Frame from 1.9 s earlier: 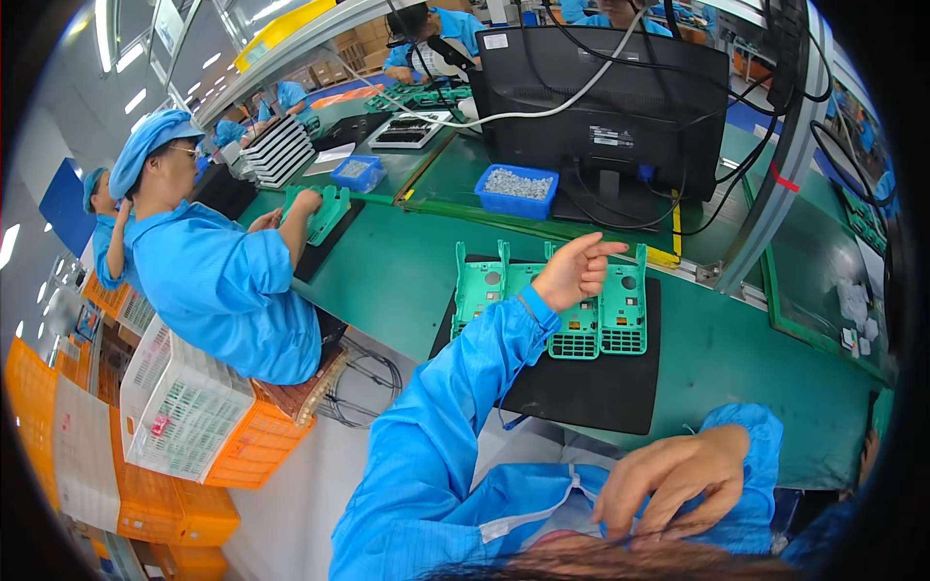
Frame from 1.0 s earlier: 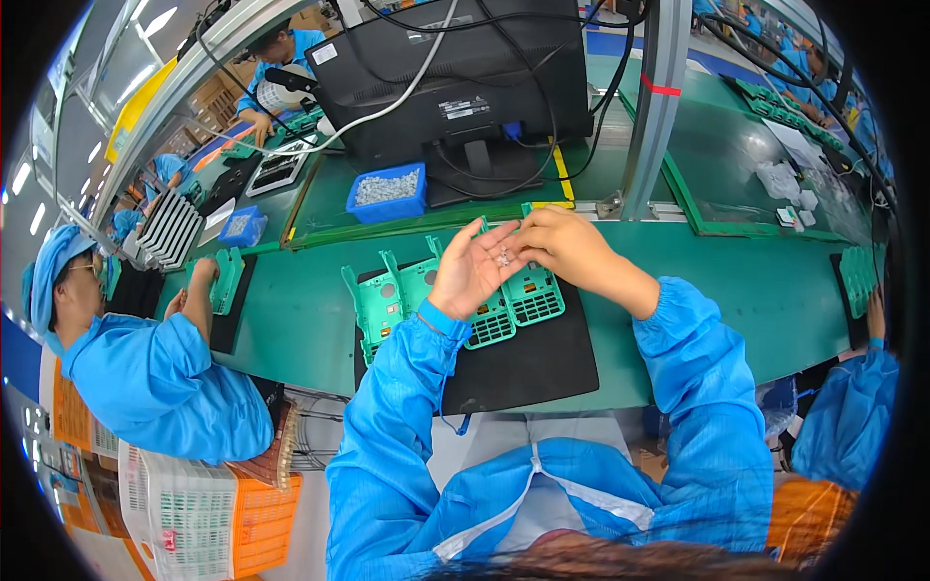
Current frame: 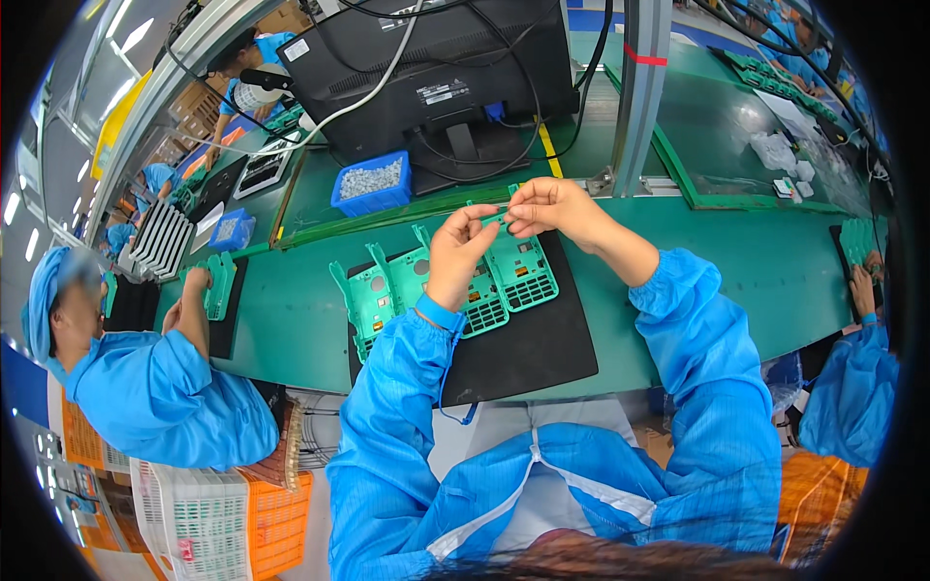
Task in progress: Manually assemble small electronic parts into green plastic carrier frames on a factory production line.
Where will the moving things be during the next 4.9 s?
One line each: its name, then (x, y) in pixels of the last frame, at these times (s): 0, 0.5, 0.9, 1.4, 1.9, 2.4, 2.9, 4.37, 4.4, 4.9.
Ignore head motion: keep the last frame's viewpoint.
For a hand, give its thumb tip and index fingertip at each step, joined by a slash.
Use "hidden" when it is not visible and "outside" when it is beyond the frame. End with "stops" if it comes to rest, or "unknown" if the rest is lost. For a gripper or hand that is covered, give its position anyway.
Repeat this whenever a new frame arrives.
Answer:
left hand: (497, 228)/(497, 211) (501, 231)/(496, 222) (510, 243)/(507, 234) (525, 253)/(523, 248) (523, 257)/(527, 249) (523, 270)/(521, 272) (474, 219)/(494, 209) (503, 239)/(505, 229) (503, 239)/(506, 231) (474, 274)/(473, 265)
right hand: (516, 208)/(511, 209) (515, 215)/(516, 205) (532, 187)/(531, 187) (526, 204)/(521, 203) (525, 205)/(521, 205) (523, 207)/(519, 207) (519, 199)/(517, 194) (516, 234)/(515, 211) (516, 235)/(515, 212) (510, 220)/(505, 214)

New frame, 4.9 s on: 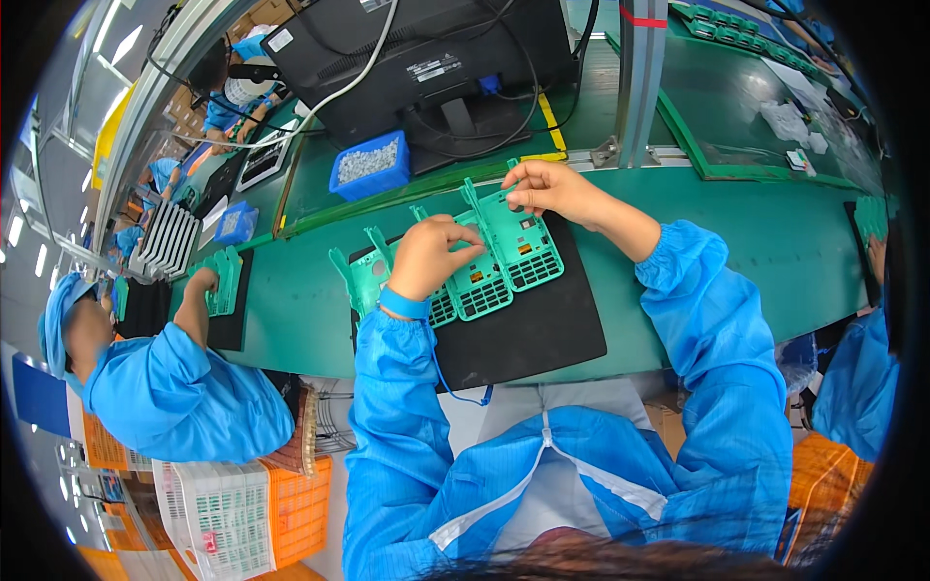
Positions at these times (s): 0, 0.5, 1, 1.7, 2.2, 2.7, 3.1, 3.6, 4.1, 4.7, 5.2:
left hand: (476, 254)/(475, 244) (481, 258)/(480, 252) (482, 259)/(482, 252) (485, 256)/(484, 253) (484, 254)/(483, 247) (488, 252)/(483, 245) (435, 193)/(475, 194) (457, 197)/(502, 198) (494, 226)/(492, 213) (415, 262)/(412, 253) (434, 276)/(434, 266)
right hand: (511, 196)/(505, 190) (511, 197)/(504, 192) (510, 200)/(504, 194) (510, 202)/(505, 196) (511, 204)/(505, 197) (510, 203)/(504, 197) (499, 227)/(491, 214) (498, 248)/(492, 240) (506, 214)/(510, 194) (502, 209)/(501, 211) (502, 214)/(503, 214)

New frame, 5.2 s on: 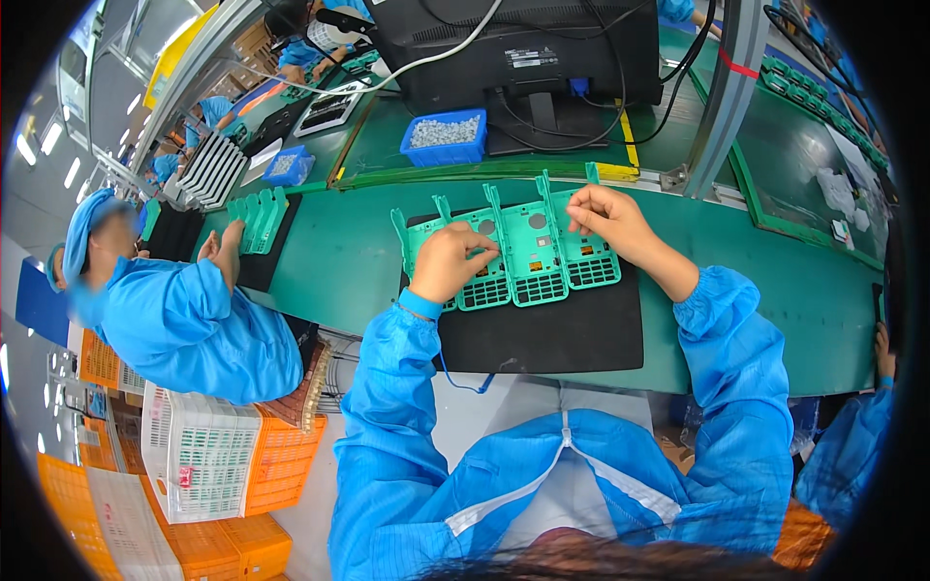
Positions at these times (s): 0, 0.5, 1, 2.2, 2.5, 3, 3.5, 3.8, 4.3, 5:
left hand: (491, 257)/(493, 247) (495, 272)/(498, 265) (482, 214)/(521, 215) (524, 240)/(528, 220) (536, 255)/(535, 239) (496, 261)/(497, 248) (443, 266)/(444, 259) (449, 264)/(449, 260) (448, 268)/(451, 262) (414, 268)/(425, 254)
right hand: (572, 212)/(571, 213) (571, 213)/(570, 214) (561, 240)/(556, 232) (558, 236)/(553, 231) (555, 240)/(553, 232) (556, 242)/(548, 233) (560, 246)/(553, 239) (564, 246)/(555, 242) (564, 245)/(557, 242) (570, 246)/(545, 212)

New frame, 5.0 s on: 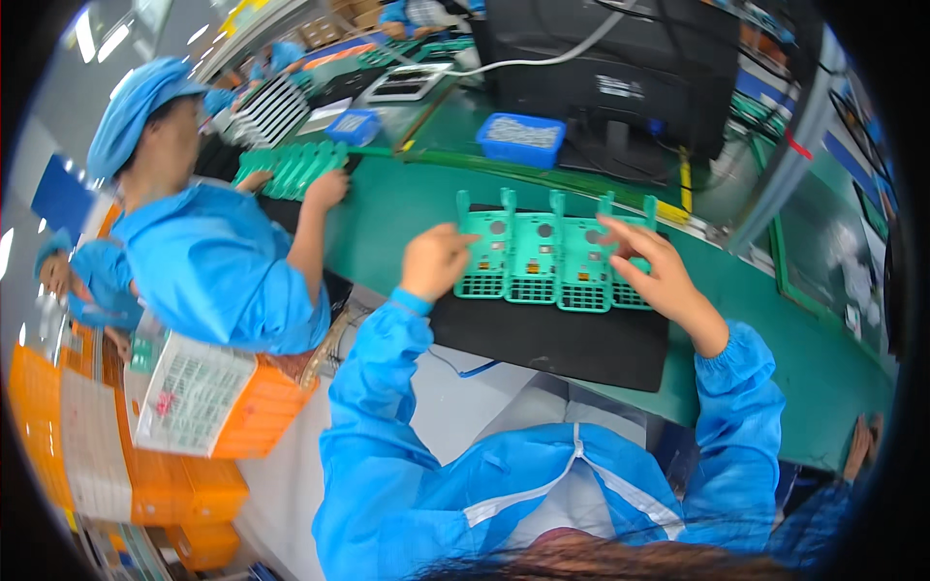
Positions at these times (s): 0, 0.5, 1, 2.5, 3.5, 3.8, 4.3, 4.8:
black work mat: (555, 317) (555, 317) (555, 317) (571, 320) (847, 424) stops
green plastic carrier frame: (485, 253) (485, 253) (485, 253) (488, 252) (812, 362) (812, 362) hidden hidden
green plastic carrier frame: (535, 257) (535, 257) (535, 257) (535, 261) (827, 375) (827, 375) hidden hidden
green plastic carrier frame: (584, 264) (584, 264) (584, 264) (586, 272) (842, 389) (842, 389) hidden hidden
green plastic carrier frame: (631, 282) (631, 282) (631, 282) (634, 272) (855, 402) (855, 402) hidden hidden
black work mat: (285, 208) (285, 208) (285, 208) (285, 208) (335, 227) (330, 227) (378, 257) (387, 241)
green plastic carrier frame: hidden hidden hidden (334, 182) (331, 180) (330, 181) (368, 193) (362, 193)
green plastic carrier frame: hidden hidden hidden (355, 189) (355, 188) (353, 188) (392, 205) (388, 202)
green plastic carrier frame: hidden hidden hidden (379, 198) (381, 197) (376, 197) (420, 220) (418, 211)
green plastic carrier frame: hidden hidden hidden (408, 206) (411, 208) (405, 207) (453, 235) (455, 221)
left hand: (461, 252)/(474, 241) (364, 236)/(367, 221) (398, 241)/(408, 233) (426, 257)/(437, 236) (407, 256)/(408, 234) (376, 262)/(373, 243) (411, 318)/(401, 273) (419, 305)/(420, 278)
right hand: (618, 263)/(604, 226) (686, 398)/(741, 339) unknown

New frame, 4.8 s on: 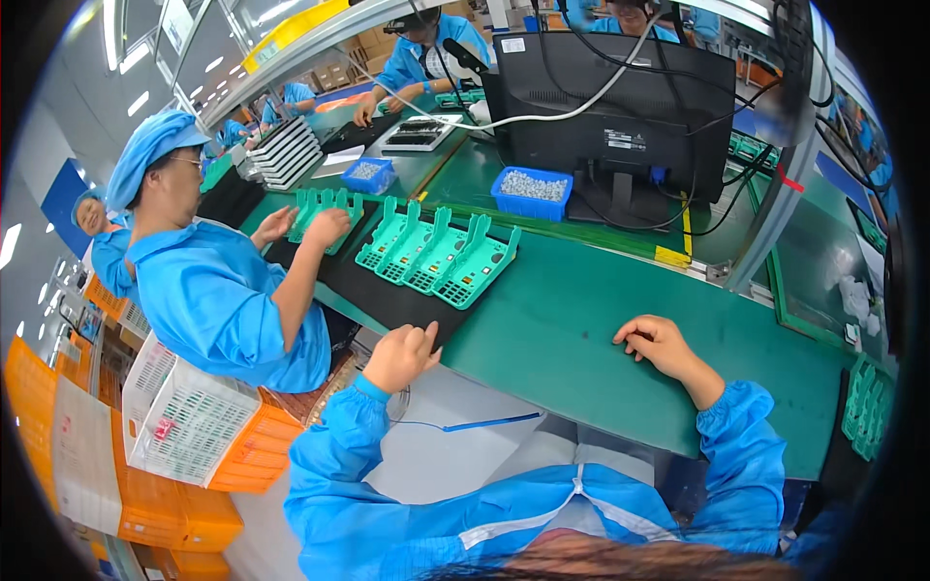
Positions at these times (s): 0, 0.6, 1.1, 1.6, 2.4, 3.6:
black work mat: (404, 288) (562, 340) (579, 339) (581, 359) stops
green plastic carrier frame: (385, 240) (505, 289) (520, 290) stops
green plastic carrier frame: (410, 250) (556, 298) (571, 300) (567, 283) stops
green plastic carrier frame: (439, 260) (604, 304) (615, 307) (620, 279) stops
green plastic carrier frame: (475, 272) (654, 314) (659, 318) (675, 321) stops
left hand: (436, 351)/(438, 324) (658, 409)/(658, 389) (669, 420)/(666, 396) (620, 278)/(631, 281) (603, 272)/(634, 284) (614, 280)/(638, 288)
right hand: (628, 338)/(618, 340) (678, 283)/(686, 251) (664, 291)/(682, 254) (633, 285)/(667, 251) (620, 337)/(607, 318) (636, 316)/(630, 307)

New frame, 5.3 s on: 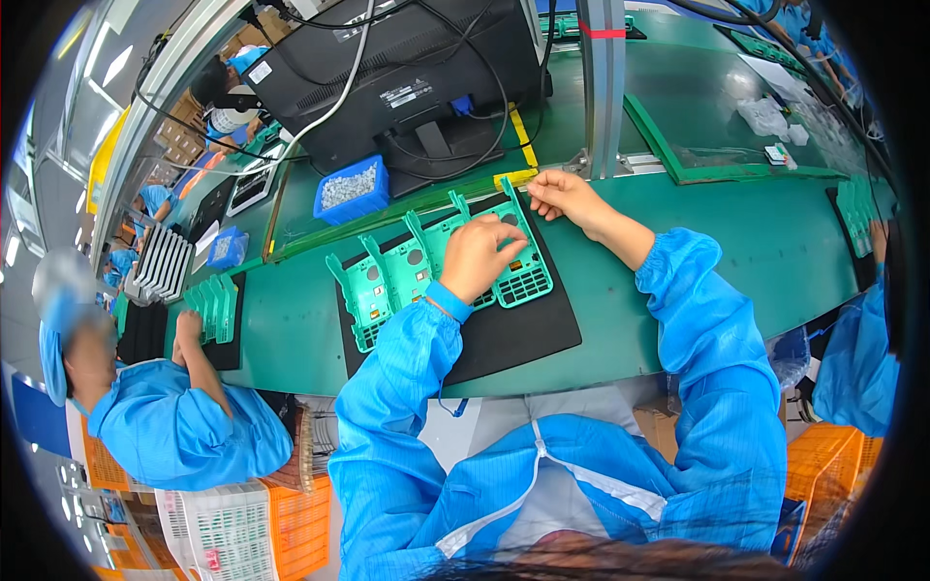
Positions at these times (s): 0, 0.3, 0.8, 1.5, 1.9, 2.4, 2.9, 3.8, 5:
left hand: (521, 246)/(520, 243) (526, 247)/(525, 242) (541, 267)/(527, 263) (446, 203)/(491, 198) (464, 210)/(504, 202) (498, 236)/(495, 221) (464, 256)/(461, 250) (476, 263)/(475, 259) (404, 219)/(449, 209)
right hand: (530, 185)/(533, 196) (530, 187)/(531, 195) (529, 191)/(532, 199) (511, 248)/(485, 239) (514, 244)/(505, 238) (513, 220)/(511, 208) (519, 204)/(512, 202) (524, 203)/(517, 201) (461, 237)/(452, 230)

